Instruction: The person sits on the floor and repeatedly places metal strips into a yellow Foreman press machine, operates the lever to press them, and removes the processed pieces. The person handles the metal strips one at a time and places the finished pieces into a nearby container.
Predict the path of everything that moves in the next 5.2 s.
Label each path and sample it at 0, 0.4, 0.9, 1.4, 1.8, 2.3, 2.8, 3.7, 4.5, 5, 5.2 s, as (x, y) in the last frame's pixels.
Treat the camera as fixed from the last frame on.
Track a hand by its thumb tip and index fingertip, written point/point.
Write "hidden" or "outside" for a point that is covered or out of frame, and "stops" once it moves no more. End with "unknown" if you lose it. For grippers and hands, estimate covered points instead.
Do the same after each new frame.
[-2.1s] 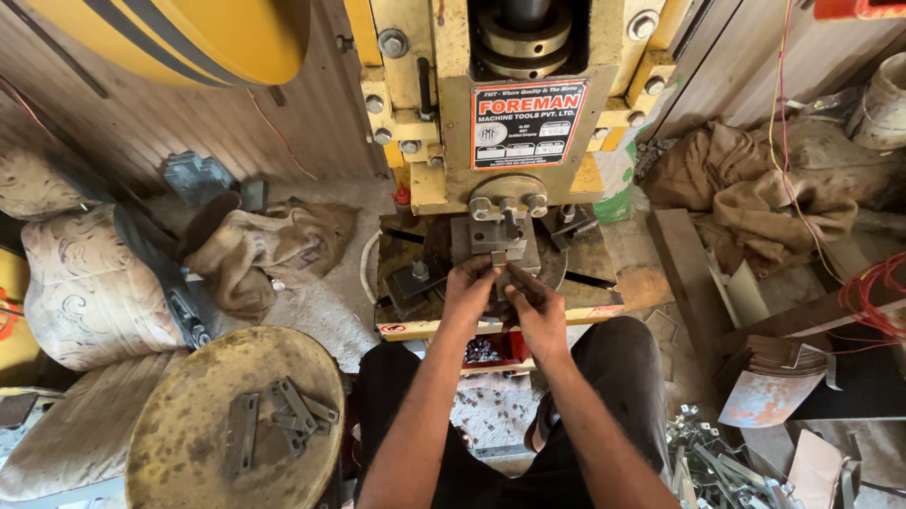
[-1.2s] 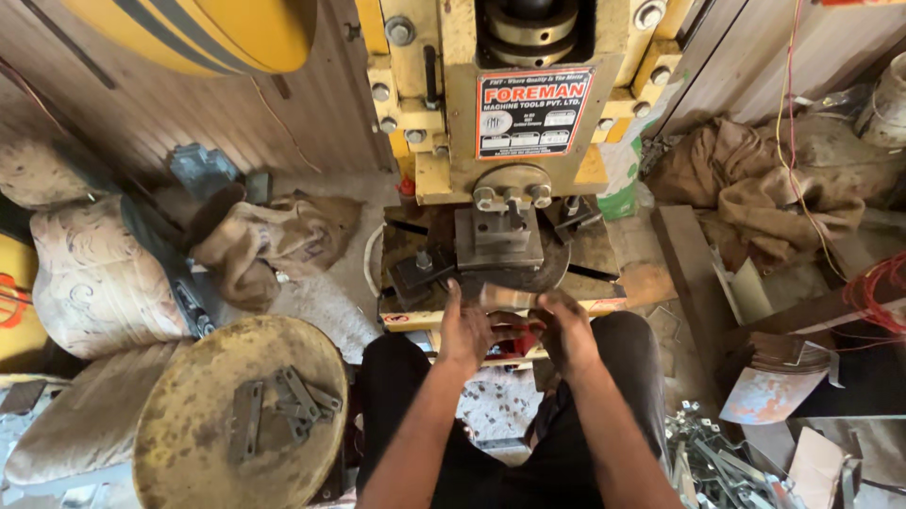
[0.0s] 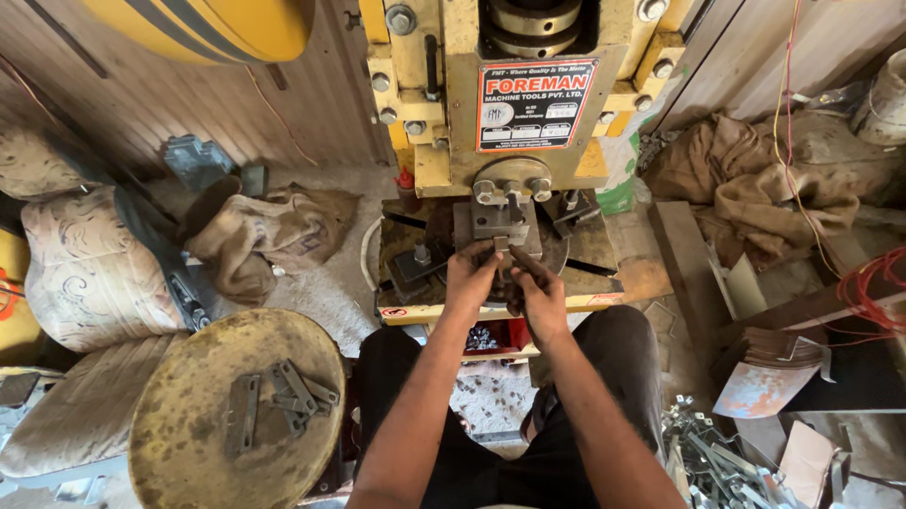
flat metal strip: (505, 267) (506, 267) (505, 271) (341, 369) hidden hidden hidden hidden hidden hidden hidden
flat metal strip: (235, 414) (235, 414) (235, 414) (235, 414) (235, 414) (231, 406) (233, 403) (222, 416) (197, 443) (411, 330) (487, 293)
left hand: (501, 254)/(501, 248) (502, 254)/(503, 247) (501, 268)/(501, 263) (353, 379)/(354, 370) (269, 398)/(277, 396) (259, 396)/(265, 392) (253, 396)/(252, 395) (241, 417)/(225, 427) (201, 453)/(194, 458) (424, 346)/(417, 338) (496, 313)/(489, 311)
right hand: (516, 273)/(511, 250) (517, 272)/(511, 250) (515, 283)/(507, 271) (468, 378)/(459, 373) (467, 376)/(459, 372) (468, 378)/(461, 373) (466, 379)/(459, 375) (468, 382)/(463, 376) (468, 387)/(464, 383) (480, 361)/(474, 341) (505, 330)/(507, 306)

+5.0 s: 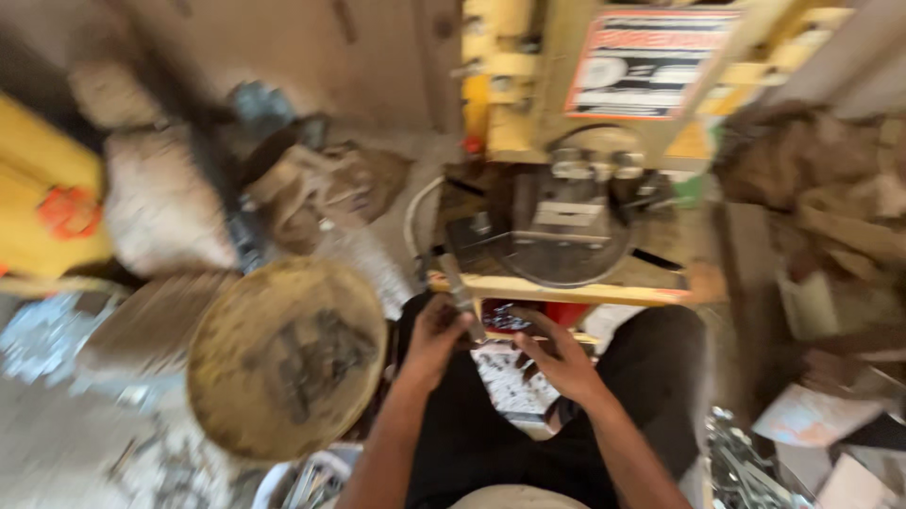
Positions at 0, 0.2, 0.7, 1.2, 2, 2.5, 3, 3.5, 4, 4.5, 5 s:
flat metal strip: (462, 297) (541, 270) (580, 250) (570, 242) (570, 248) (576, 245) (586, 245) (571, 250) (568, 243) (566, 252) (426, 310)
left hand: (466, 316)/(460, 307) (543, 293)/(536, 290) (568, 258)/(570, 251) (560, 232)/(565, 229) (562, 230)/(566, 228) (508, 224)/(569, 245) (573, 257)/(569, 250) (563, 235)/(562, 227) (560, 229)/(559, 223) (563, 241)/(563, 237) (424, 324)/(426, 316)
right hand: (521, 338)/(517, 318) (551, 311)/(555, 288) (578, 280)/(583, 256) (571, 255)/(571, 231) (573, 251)/(573, 230) (600, 257)/(595, 255) (595, 231)/(585, 227) (577, 251)/(576, 229) (575, 245)/(573, 225) (576, 256)/(568, 249) (492, 353)/(481, 346)

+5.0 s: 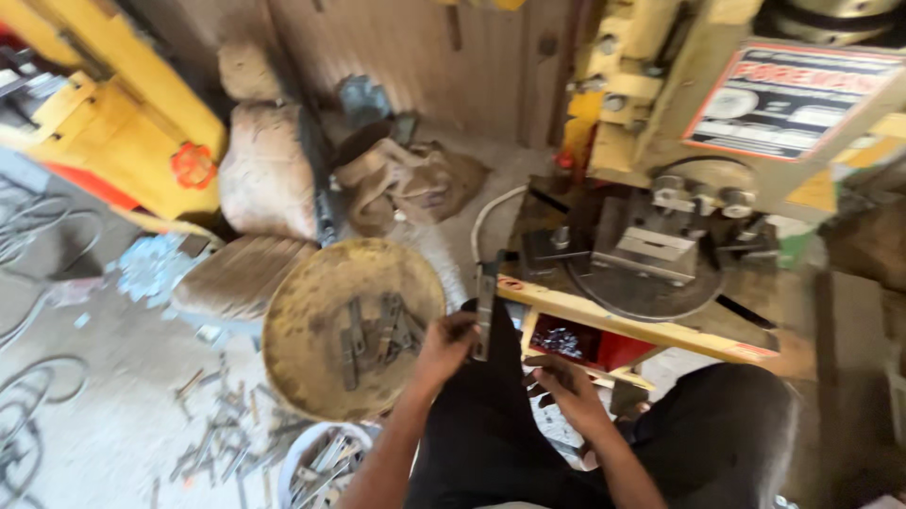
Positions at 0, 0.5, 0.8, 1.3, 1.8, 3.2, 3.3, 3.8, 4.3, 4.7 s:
flat metal strip: (350, 362) (342, 348) (364, 316) (638, 310) (662, 301) (657, 288) (654, 291) (653, 289) (646, 317) (654, 291)
left hand: (479, 329)/(481, 322) (349, 358)/(341, 360) (388, 336)/(381, 327) (612, 352)/(614, 319) (641, 328)/(637, 310) (646, 266)/(650, 270) (646, 267)/(650, 271) (640, 289)/(643, 285) (626, 300)/(638, 308) (654, 309)/(652, 298)
right hand: (540, 371)/(530, 362) (547, 371)/(541, 363) (568, 369)/(562, 361) (614, 351)/(617, 329) (647, 333)/(643, 327) (658, 292)/(661, 270) (658, 293)/(661, 270) (648, 320)/(644, 313) (669, 278)/(661, 277) (668, 268)/(666, 263)

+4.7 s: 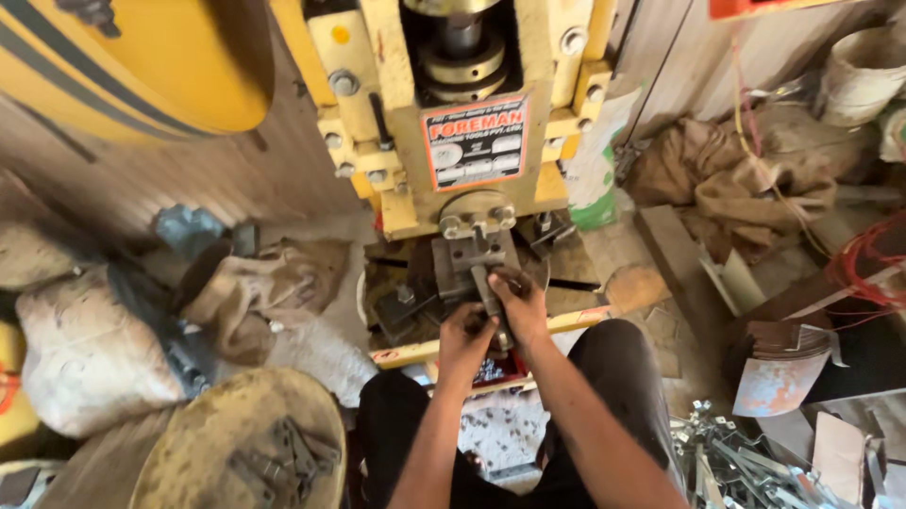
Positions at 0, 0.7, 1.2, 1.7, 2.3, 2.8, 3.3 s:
flat metal strip: (490, 303) (479, 296) (480, 296) (493, 290) (366, 377) (220, 504) (220, 504)
left hand: (498, 317)/(494, 308) (475, 285)/(476, 277) (475, 284)/(476, 278) (488, 271)/(483, 264) (361, 403)/(360, 391) (349, 347)/(343, 335) (372, 324)/(372, 335)
right hand: (495, 277)/(494, 272) (487, 304)/(486, 282) (488, 302)/(484, 282) (496, 290)/(492, 275) (437, 413)/(429, 407) (457, 403)/(450, 397) (470, 403)/(464, 399)

